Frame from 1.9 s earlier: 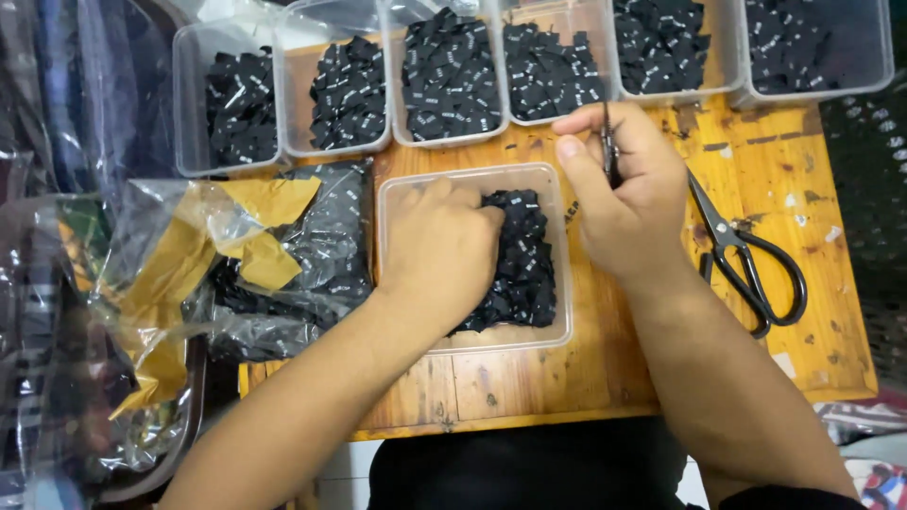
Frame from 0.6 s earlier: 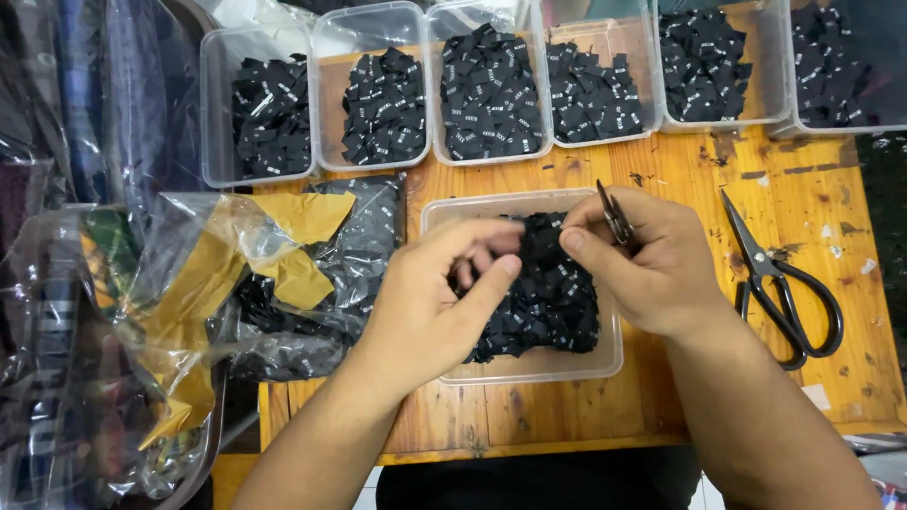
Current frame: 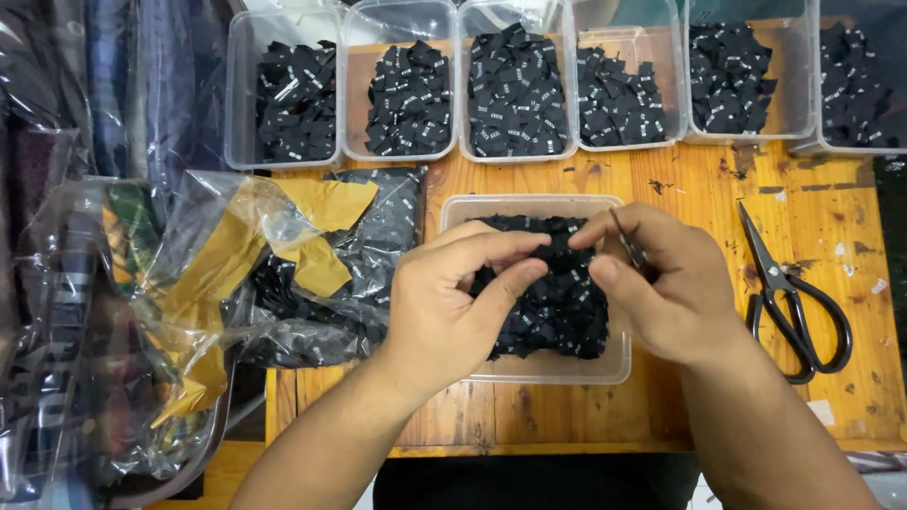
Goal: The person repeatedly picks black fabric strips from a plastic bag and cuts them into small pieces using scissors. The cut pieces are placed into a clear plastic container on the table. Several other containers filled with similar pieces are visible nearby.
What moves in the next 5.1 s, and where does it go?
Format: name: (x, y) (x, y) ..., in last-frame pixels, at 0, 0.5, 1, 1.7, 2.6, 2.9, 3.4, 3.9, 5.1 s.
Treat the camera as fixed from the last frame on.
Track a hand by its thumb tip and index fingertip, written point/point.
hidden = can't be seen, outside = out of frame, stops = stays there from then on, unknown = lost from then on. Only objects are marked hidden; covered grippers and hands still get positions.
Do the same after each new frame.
small black thread snips: (633, 249) (586, 263) (575, 272) (578, 265) (614, 264) (610, 266) (620, 259) (620, 261) (640, 262)
small black fabric label: (561, 255) (548, 254) (540, 261) (544, 252) (550, 265) (545, 271) (513, 245) (553, 268) (560, 265)
left hand: (544, 264)/(543, 239) (532, 262)/(535, 252) (530, 264)/(532, 255) (528, 257)/(535, 246) (542, 268)/(544, 238) (538, 272)/(540, 261) (504, 248)/(508, 234) (541, 270)/(537, 258) (540, 269)/(547, 257)
right hand: (598, 261)/(580, 249) (582, 283)/(562, 268) (570, 287)/(554, 276) (583, 277)/(558, 271) (556, 275)/(558, 271) (549, 283)/(552, 280) (567, 280)/(578, 286) (573, 281)/(570, 271) (582, 266)/(579, 264)

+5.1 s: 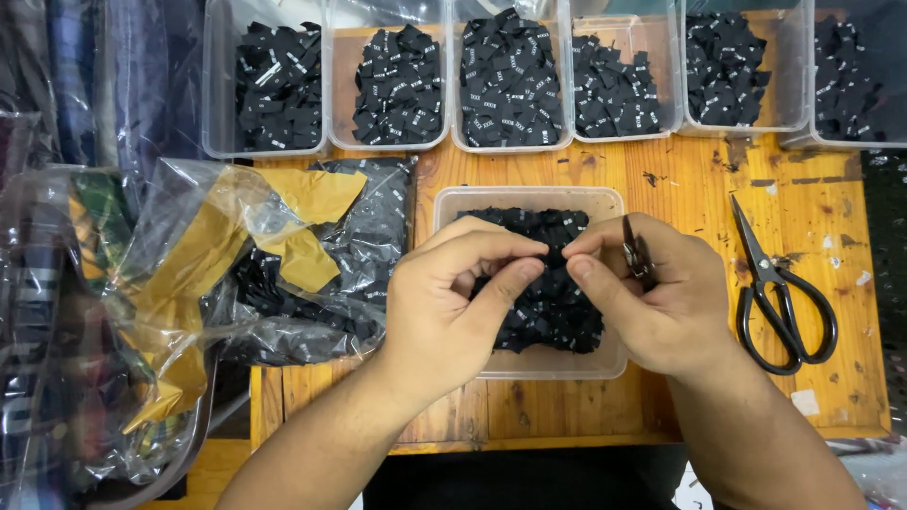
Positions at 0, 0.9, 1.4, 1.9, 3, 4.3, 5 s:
small black thread snips: (636, 255) (564, 268) (566, 255) (615, 248) (644, 244) (649, 240) (641, 248)
small black fabric label: (556, 258) (531, 254) (535, 254) (545, 254) (570, 259) hidden (283, 129)
left hand: (536, 262)/(544, 250) (517, 260)/(523, 246) (519, 263)/(523, 245) (531, 271)/(541, 236) (547, 292)/(557, 254) (431, 207)/(454, 217) (284, 129)/(289, 128)
right hand: (578, 259)/(575, 257) (562, 284)/(553, 282) (570, 271)/(556, 277) (581, 266)/(575, 245) (588, 254)/(590, 253) (608, 248)/(598, 229) (592, 250)/(590, 233)

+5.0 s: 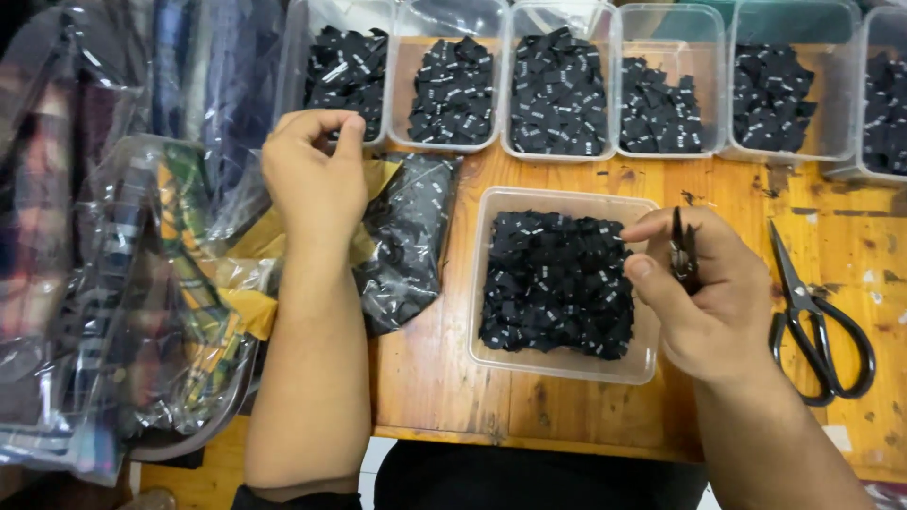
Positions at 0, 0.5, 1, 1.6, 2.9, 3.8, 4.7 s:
small black thread snips: (683, 255) (691, 252) (712, 228) (723, 214) (716, 203) (690, 219) (660, 273)
small black fabric label: (350, 120) (319, 109) hidden hidden hidden hidden hidden
small black fabric label: hidden hidden hidden hidden (554, 226) (555, 241) (604, 267)
shallow clear plastic container of black labels: (565, 285) (565, 285) (565, 285) (565, 285) (576, 277) (572, 280) (571, 267)
left hand: (351, 121)/(356, 120) (314, 112)/(323, 114) (433, 171)/(465, 150) (502, 243)/(501, 241) (547, 235)/(545, 221) (545, 247)/(547, 242) (557, 272)/(607, 281)
right hand: (634, 254)/(632, 238) (645, 251)/(638, 236) (663, 227)/(658, 215) (675, 215)/(670, 206) (677, 196)/(680, 192) (655, 210)/(659, 203) (616, 272)/(611, 280)

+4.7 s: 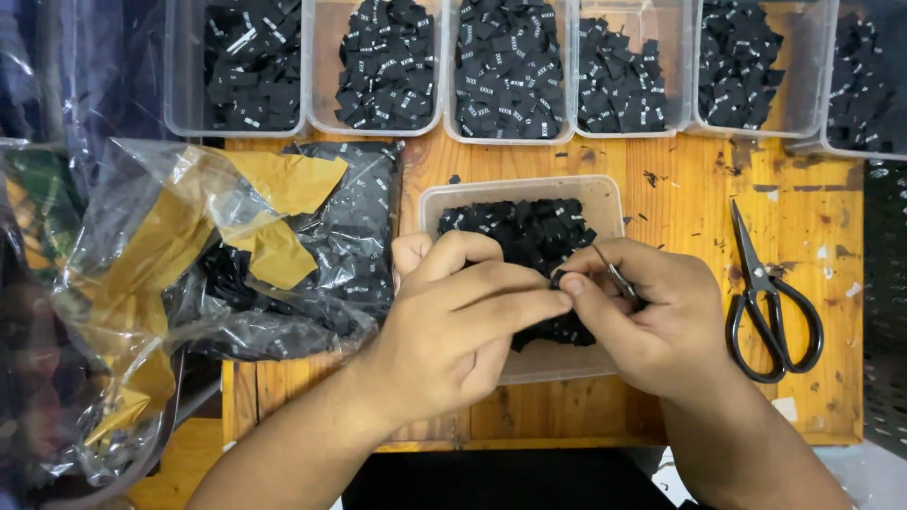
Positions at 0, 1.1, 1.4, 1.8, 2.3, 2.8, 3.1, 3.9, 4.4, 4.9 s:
small black thread snips: (619, 279) (592, 285) (572, 288) (569, 287) (561, 290) (556, 295) stops
small black fabric label: (558, 279) (521, 271) (510, 262) (517, 273) (518, 286) (516, 286) stops
left hand: (504, 296)/(561, 304) (501, 276)/(521, 247) (510, 282)/(506, 236) (502, 276)/(507, 265) (508, 288)/(515, 273) (509, 293)/(516, 280) (508, 291)/(515, 282) (511, 296)/(514, 285) (510, 296)/(515, 288) (510, 297)/(519, 292)
right hand: (572, 278)/(568, 286) (587, 304)/(558, 255) (559, 309)/(548, 254) (554, 312)/(551, 268) (550, 317)/(542, 257) (548, 319)/(540, 261) (545, 321)/(538, 266) (547, 320)/(537, 270) stops

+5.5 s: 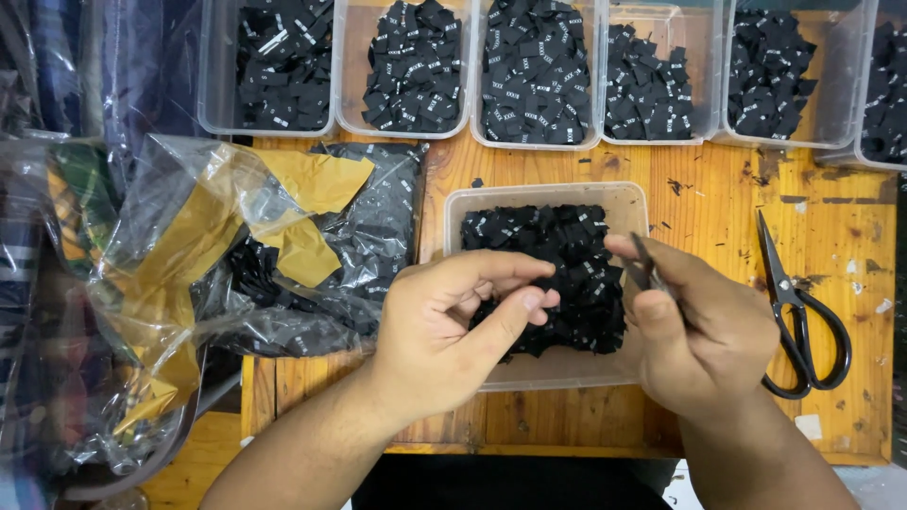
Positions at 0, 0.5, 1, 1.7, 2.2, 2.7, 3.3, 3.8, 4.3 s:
small black thread snips: (649, 272) (641, 304) (636, 309) (631, 306) (623, 325) (614, 316) (596, 316) stops
small black fabric label: (546, 283) (559, 329) (559, 321) (547, 286) (562, 314) (566, 307) (556, 312) stops
left hand: (539, 296)/(549, 271) (550, 318)/(561, 319) (552, 321)/(552, 312) (546, 300)/(542, 255) (559, 323)/(570, 279) (552, 308)/(556, 299) (544, 307)/(552, 304) (551, 316)/(555, 307) (549, 319)/(552, 310)
right hand: (648, 292)/(628, 241) (606, 300)/(610, 267) (599, 305)/(600, 274) (592, 301)/(593, 273) (572, 320)/(580, 304) (574, 328)/(578, 294) (575, 339)/(571, 304) (570, 340)/(566, 314) (568, 339)/(568, 309)

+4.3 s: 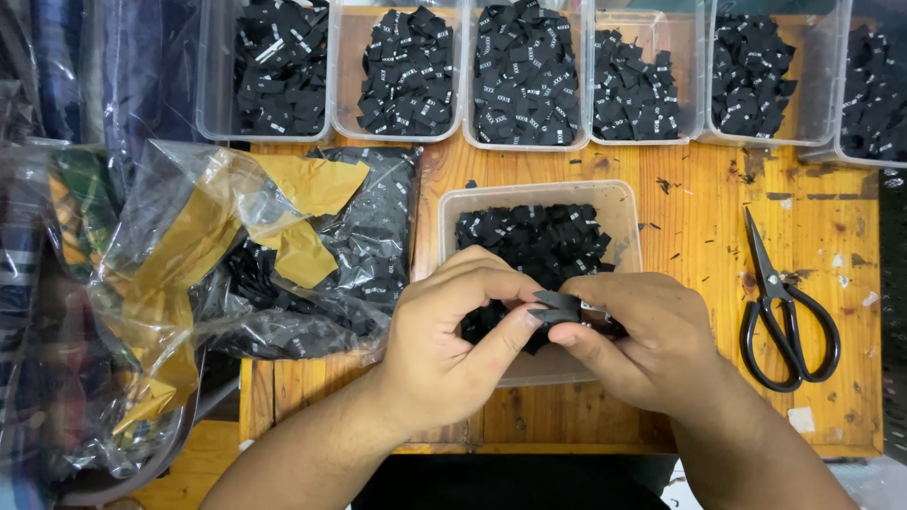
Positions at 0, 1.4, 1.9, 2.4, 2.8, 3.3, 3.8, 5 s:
small black thread snips: (581, 313) (582, 317) (582, 318) (585, 315) (625, 278) (601, 317) stops
small black fabric label: (540, 307) (542, 314) (542, 315) (545, 315) (550, 310) (555, 321) stops
left hand: (538, 310)/(542, 302) (545, 313)/(548, 310) (545, 315)/(545, 309) (544, 314)/(547, 308) (537, 307)/(544, 306) (544, 321)/(549, 318) (546, 321)/(551, 318) (550, 325)/(557, 318)
right hand: (559, 332)/(559, 304) (562, 334)/(559, 317) (559, 336)/(557, 319) (562, 335)/(562, 316) (603, 291)/(600, 257) (569, 312)/(560, 297) (565, 314)/(565, 294) (578, 317)/(571, 297)

